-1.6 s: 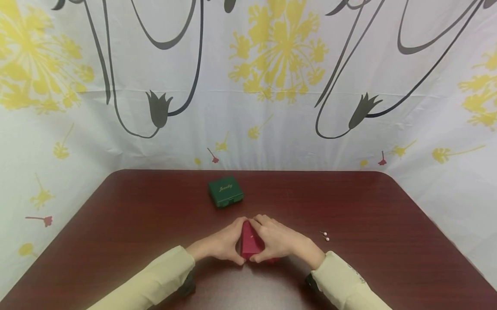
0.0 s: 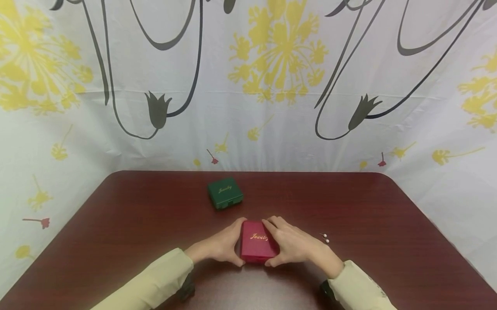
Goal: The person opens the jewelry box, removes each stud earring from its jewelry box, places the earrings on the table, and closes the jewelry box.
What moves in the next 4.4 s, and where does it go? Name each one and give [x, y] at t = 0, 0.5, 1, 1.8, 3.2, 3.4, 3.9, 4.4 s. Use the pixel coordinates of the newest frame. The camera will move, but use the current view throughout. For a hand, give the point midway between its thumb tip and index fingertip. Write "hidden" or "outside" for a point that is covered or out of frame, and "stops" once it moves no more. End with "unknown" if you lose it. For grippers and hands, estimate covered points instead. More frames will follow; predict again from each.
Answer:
right hand: [269, 242] [271, 243] [271, 242] [271, 241] [256, 242] stops

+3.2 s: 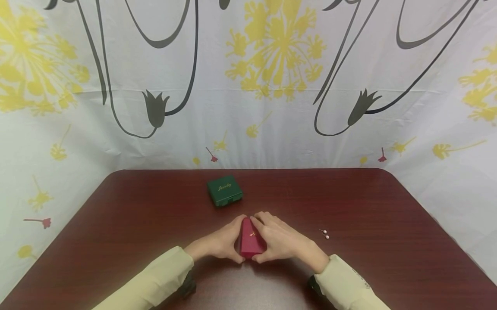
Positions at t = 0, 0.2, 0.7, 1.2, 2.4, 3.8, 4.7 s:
red jewelry box lid with gold lettering: [258, 236] [258, 236] [258, 236] [258, 236] [271, 217] [277, 209] [276, 207]
right hand: [256, 239] [256, 239] [256, 239] [256, 238] [272, 215] [277, 206] [274, 203]

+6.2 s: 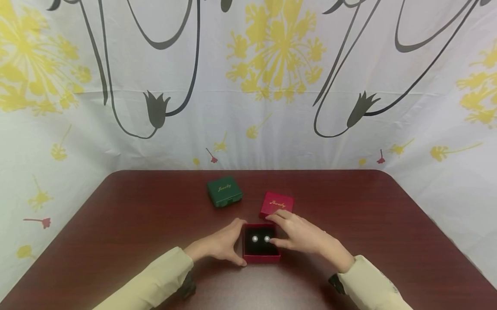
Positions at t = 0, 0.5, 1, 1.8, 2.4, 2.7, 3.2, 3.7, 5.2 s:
pearl stud earring: [266, 239] [266, 239] [266, 239] [268, 239] [269, 238] [272, 235] [282, 229] [294, 224] [311, 227]
right hand: [273, 230] [271, 239] [270, 241] [269, 242] [271, 240] [275, 238] [285, 232] [297, 227] [315, 227]

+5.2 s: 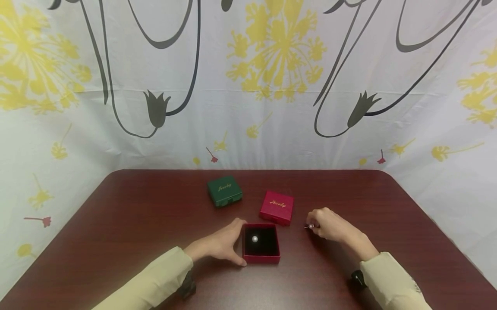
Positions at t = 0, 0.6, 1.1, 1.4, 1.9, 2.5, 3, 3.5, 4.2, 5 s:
right hand: [315, 227] [316, 227] [315, 228] [312, 229] [301, 227] [281, 229] [267, 236] [262, 241] stops

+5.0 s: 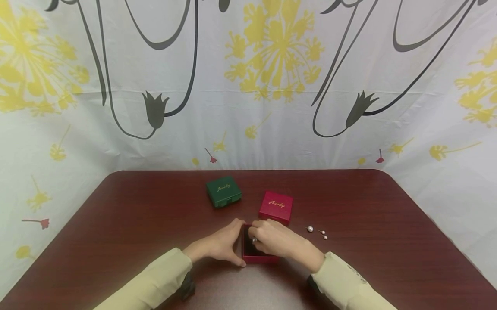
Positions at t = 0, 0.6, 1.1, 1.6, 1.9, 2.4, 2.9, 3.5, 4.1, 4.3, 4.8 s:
pearl stud earring: [254, 239] [254, 239] [254, 240] [257, 238] [259, 236] [268, 232] [280, 230] [293, 230] [306, 234] [308, 236] [312, 240]
right hand: [259, 243] [260, 242] [258, 243] [260, 241] [263, 240] [272, 237] [285, 234] [298, 233] [311, 235] [313, 237] [319, 240]

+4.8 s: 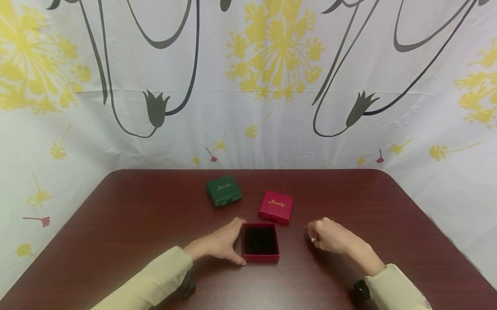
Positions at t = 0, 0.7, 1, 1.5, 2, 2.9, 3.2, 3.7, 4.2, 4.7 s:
right hand: [319, 239] [318, 240] [315, 236] [299, 221] [286, 213] [284, 208] [284, 210] [288, 211] [293, 209] [288, 213]

